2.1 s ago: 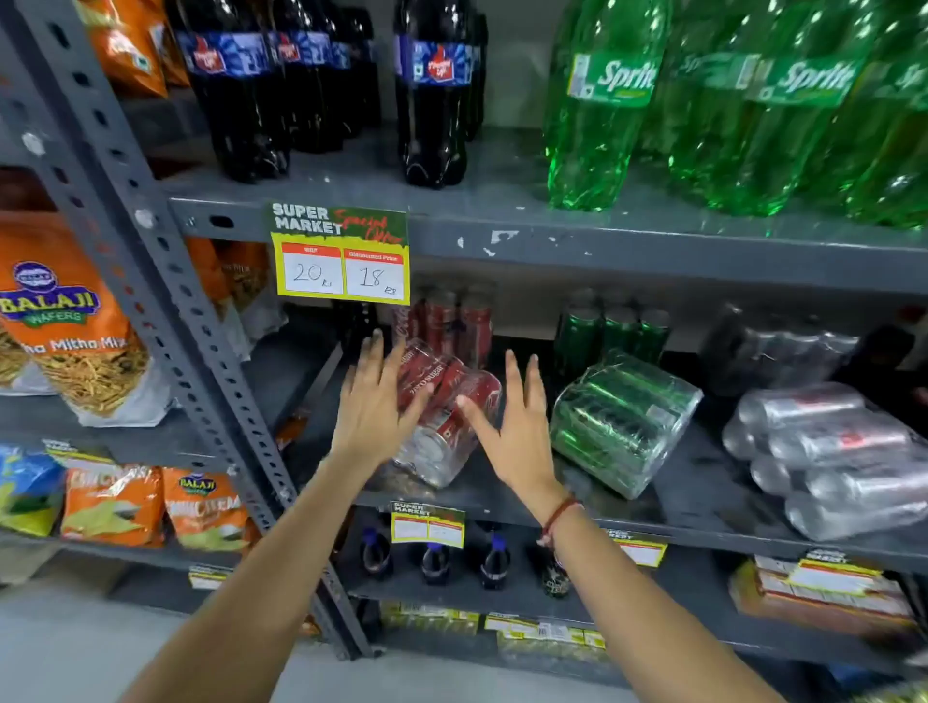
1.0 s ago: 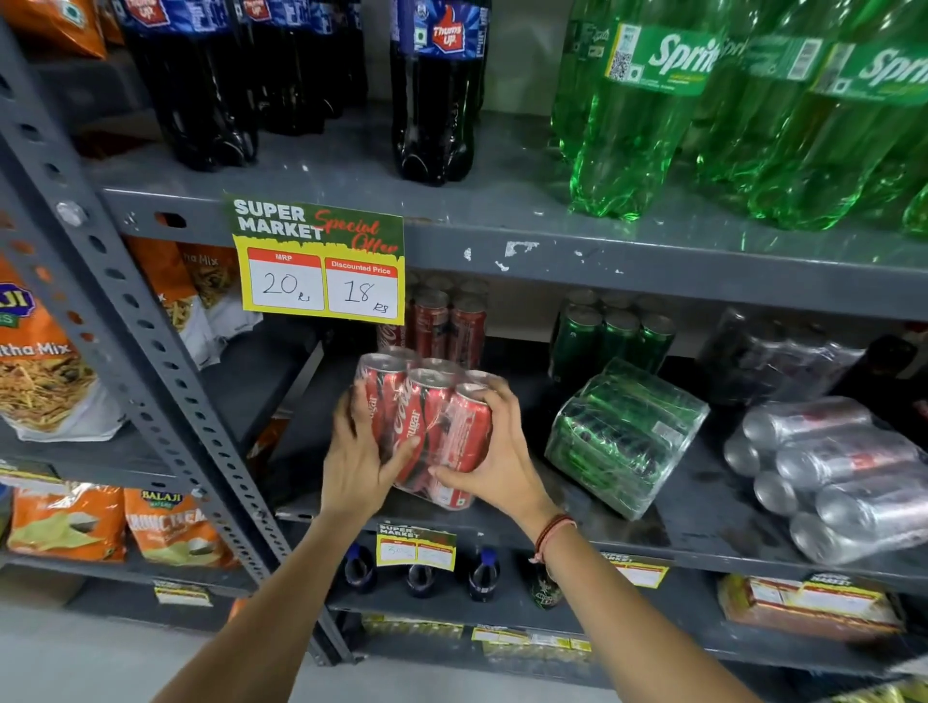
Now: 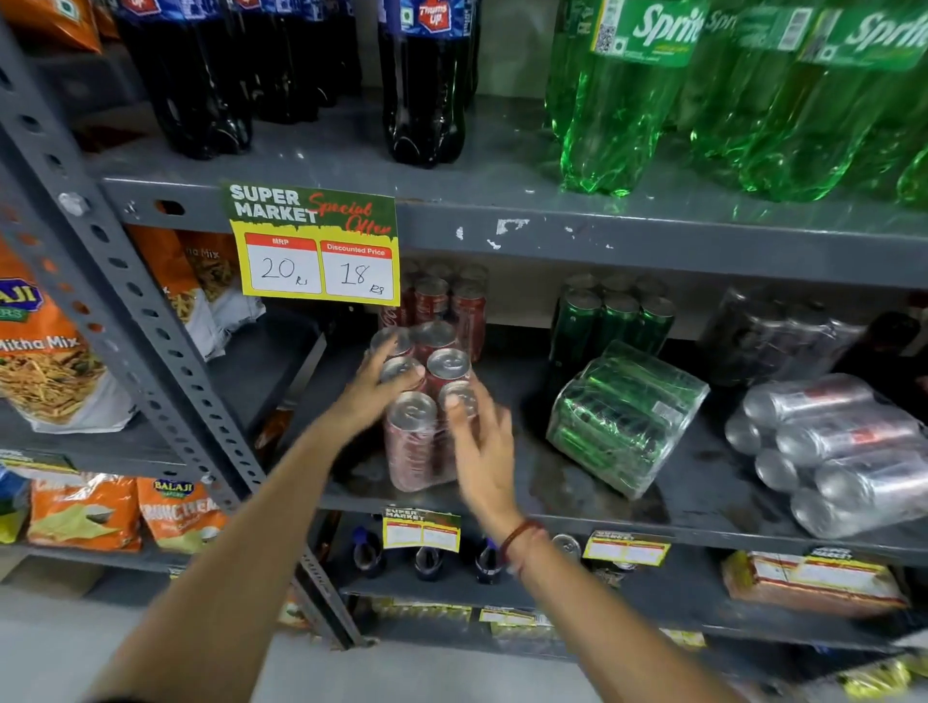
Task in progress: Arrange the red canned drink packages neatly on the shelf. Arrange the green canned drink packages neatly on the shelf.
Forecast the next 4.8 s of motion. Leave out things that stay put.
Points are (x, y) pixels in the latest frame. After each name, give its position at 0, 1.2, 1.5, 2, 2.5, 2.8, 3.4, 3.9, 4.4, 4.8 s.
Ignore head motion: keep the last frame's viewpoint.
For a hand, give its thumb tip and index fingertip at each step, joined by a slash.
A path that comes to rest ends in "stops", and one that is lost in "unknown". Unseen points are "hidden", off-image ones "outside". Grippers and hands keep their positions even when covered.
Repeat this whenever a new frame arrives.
red Coca-Cola can six-pack: (425, 404) (410, 397) (409, 399) (396, 397) stops
green can six-pack: (626, 419) (626, 419) (626, 419) (620, 418) (628, 415) (632, 415) (667, 419) (684, 422) (652, 424) (638, 429)
left hand: (430, 370)/(400, 332) (378, 432)/(374, 348) (373, 432)/(369, 350) (582, 482)/(536, 420) (683, 420)/(547, 395) (679, 428)/(549, 395) (661, 485)/(595, 379) (682, 433)/(595, 384) (630, 385)/(574, 344) (593, 366)/(559, 353)
right hand: (453, 402)/(466, 374) (425, 385)/(465, 358) (429, 396)/(464, 360) (636, 371)/(667, 348) (640, 385)/(635, 350) (640, 389)/(644, 350) (668, 452)/(755, 402) (728, 393)/(735, 354) (716, 406)/(706, 384) (688, 412)/(690, 382)

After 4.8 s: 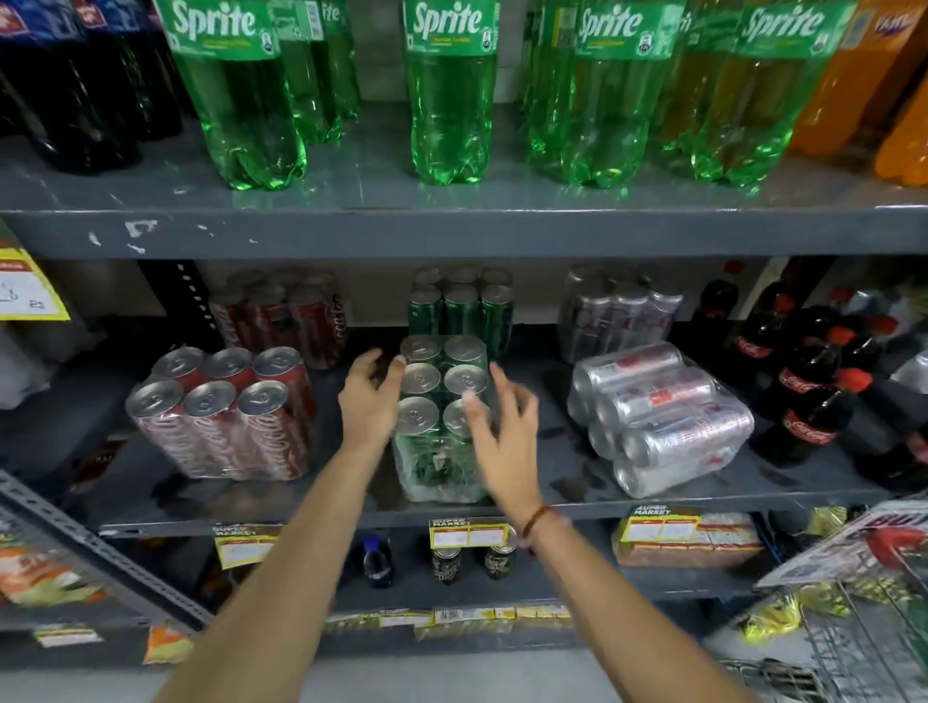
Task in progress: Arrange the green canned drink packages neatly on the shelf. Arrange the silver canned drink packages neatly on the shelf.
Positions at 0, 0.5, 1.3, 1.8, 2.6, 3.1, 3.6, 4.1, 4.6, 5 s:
green can six-pack: (442, 416) (437, 409) (453, 395) (443, 393) stops
silver Diet Coke can six-pack: (661, 420) (661, 420) (661, 420) (647, 420) (637, 407) (637, 403) (652, 409) (654, 401) stops
left hand: (402, 359)/(378, 350) (516, 435)/(410, 398) (436, 423)/(402, 343) (669, 372)/(639, 321) (646, 396)/(597, 338) (634, 419)/(579, 357) (694, 391)/(629, 339) (651, 378)/(593, 347) (656, 428)/(615, 340) (651, 423)/(626, 337)
right hand: (467, 395)/(489, 365) (434, 375)/(446, 341) (510, 373)/(545, 342) (679, 401)/(759, 401) (658, 422)/(707, 371) (682, 417)/(710, 372) (726, 382)/(728, 372) (726, 372)/(749, 354) (694, 371)/(711, 355) (686, 419)/(702, 346)

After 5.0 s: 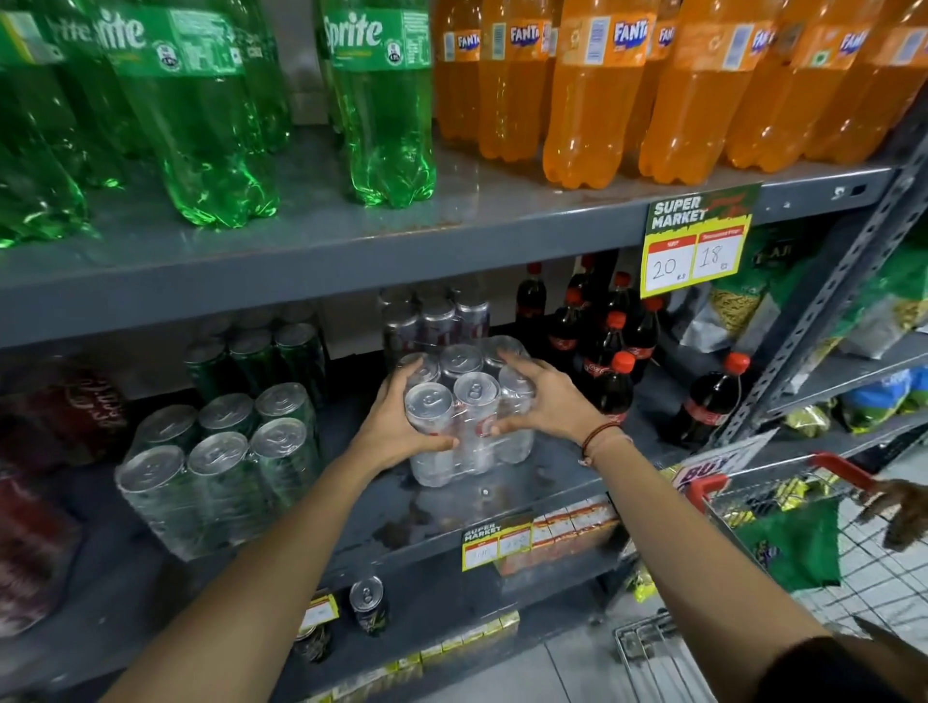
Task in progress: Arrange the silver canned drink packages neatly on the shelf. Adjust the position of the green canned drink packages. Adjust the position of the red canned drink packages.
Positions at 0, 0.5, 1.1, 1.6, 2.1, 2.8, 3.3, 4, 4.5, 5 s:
red Coca-Cola can six-pack: (29, 548) (29, 548) (29, 548) (29, 548) (29, 548) (29, 548) (29, 548) (29, 548) (29, 548) (42, 520)
green can six-pack: (223, 468) (223, 468) (223, 468) (223, 468) (223, 470) (241, 494) (233, 521) (227, 527) (219, 527) (219, 527)
silver Diet Coke can six-pack: (467, 410) (475, 433) (480, 438) (484, 438) (507, 430) stops
left hand: (456, 445)/(424, 359) (469, 475)/(429, 388) (474, 482)/(431, 393) (452, 489)/(398, 376) (193, 502)/(119, 417) (221, 543)/(171, 447) (213, 573)/(161, 469) (209, 573)/(156, 467) outside outside
right hand: (488, 432)/(500, 353) (505, 461)/(511, 376) (508, 470)/(512, 379) (480, 450)/(514, 360) (227, 511)/(263, 398) (249, 530)/(279, 422) (246, 556)/(278, 440) (245, 557)/(279, 440) outside/(9, 432) outside

